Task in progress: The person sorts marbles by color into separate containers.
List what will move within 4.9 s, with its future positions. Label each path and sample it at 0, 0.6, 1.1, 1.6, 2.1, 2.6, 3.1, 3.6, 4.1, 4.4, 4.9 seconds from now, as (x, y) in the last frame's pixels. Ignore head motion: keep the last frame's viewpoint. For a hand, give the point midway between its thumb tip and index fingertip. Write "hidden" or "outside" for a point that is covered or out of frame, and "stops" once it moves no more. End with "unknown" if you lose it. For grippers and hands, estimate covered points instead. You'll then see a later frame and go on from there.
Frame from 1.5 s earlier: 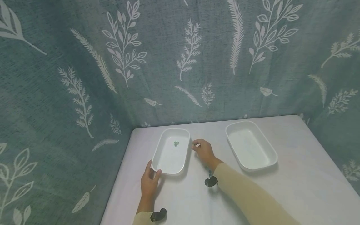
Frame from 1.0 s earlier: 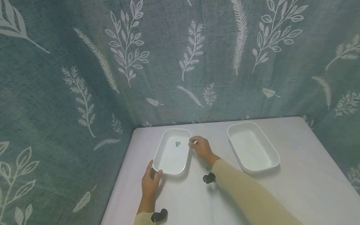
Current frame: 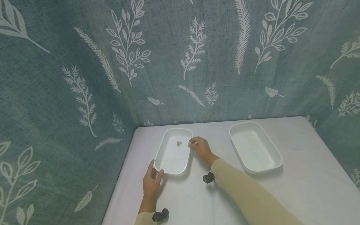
green marble: (190, 144) (188, 166) stops
green marble: hidden hidden hidden (213, 167) (213, 167) (213, 167) (213, 167) (213, 167) (213, 166) (211, 163) (201, 159)
right hand: (185, 142) (185, 143) (190, 144) (201, 151) (208, 162) (207, 164) (206, 164) (206, 165) (207, 162) (204, 160) (195, 156)

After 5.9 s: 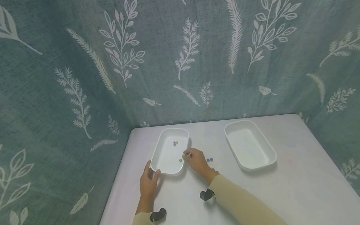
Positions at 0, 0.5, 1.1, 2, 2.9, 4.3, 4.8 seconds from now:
green marble: (184, 155) (182, 155) (166, 165) stops
right hand: (179, 153) (178, 154) (179, 155) (196, 157) (207, 175) (204, 177) (203, 172)

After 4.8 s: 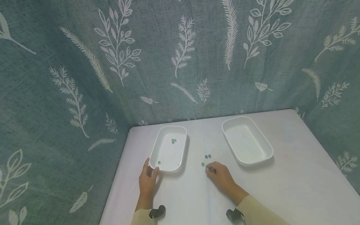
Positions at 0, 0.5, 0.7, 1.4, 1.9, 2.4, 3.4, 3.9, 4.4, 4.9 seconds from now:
green marble: (207, 169) (200, 158) (198, 153) (192, 141) (185, 137) (177, 137) (164, 139) stops
right hand: (201, 168) (196, 157) (194, 151) (188, 141) (184, 138) (179, 138) (179, 139) (180, 141) (183, 146) (203, 157)

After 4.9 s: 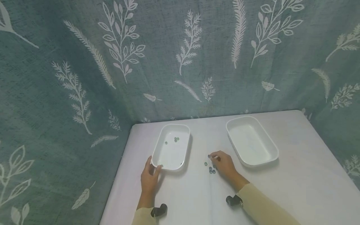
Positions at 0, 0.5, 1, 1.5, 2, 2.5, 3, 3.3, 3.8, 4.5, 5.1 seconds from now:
green marble: (206, 164) (206, 164) (207, 164) (207, 164) (208, 162) (208, 162) (206, 161) (201, 161) (193, 162) (186, 164) (183, 164)
right hand: (206, 156) (201, 161) (200, 163) (201, 162) (202, 161) (202, 161) (199, 160) (194, 160) (187, 160) (179, 161) (176, 161)

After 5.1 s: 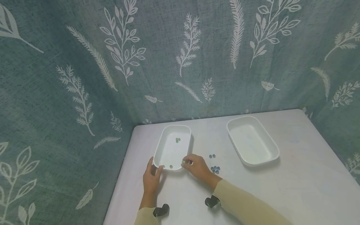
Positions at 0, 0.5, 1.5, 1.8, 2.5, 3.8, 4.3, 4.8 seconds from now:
green marble: (183, 162) (182, 162) (184, 137) (184, 137) (184, 137) hidden hidden hidden
left hand: (154, 160) (154, 161) (153, 160) (153, 160) (149, 159) (192, 164) (204, 170) (207, 167)
right hand: (178, 161) (177, 161) (183, 158) (190, 157) (223, 152) (271, 152) stops

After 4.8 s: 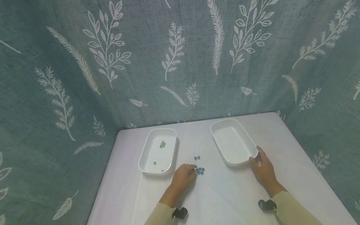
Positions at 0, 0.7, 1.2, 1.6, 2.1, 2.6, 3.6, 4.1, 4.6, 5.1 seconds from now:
blue marble: (197, 169) (198, 169) (199, 164) (206, 162) (216, 159) (219, 157) (225, 155) (227, 155) (232, 151) (232, 151)
left hand: (192, 169) (193, 168) (195, 164) (203, 162) (212, 159) (215, 157) (221, 156) (223, 157) (222, 156) (208, 156)

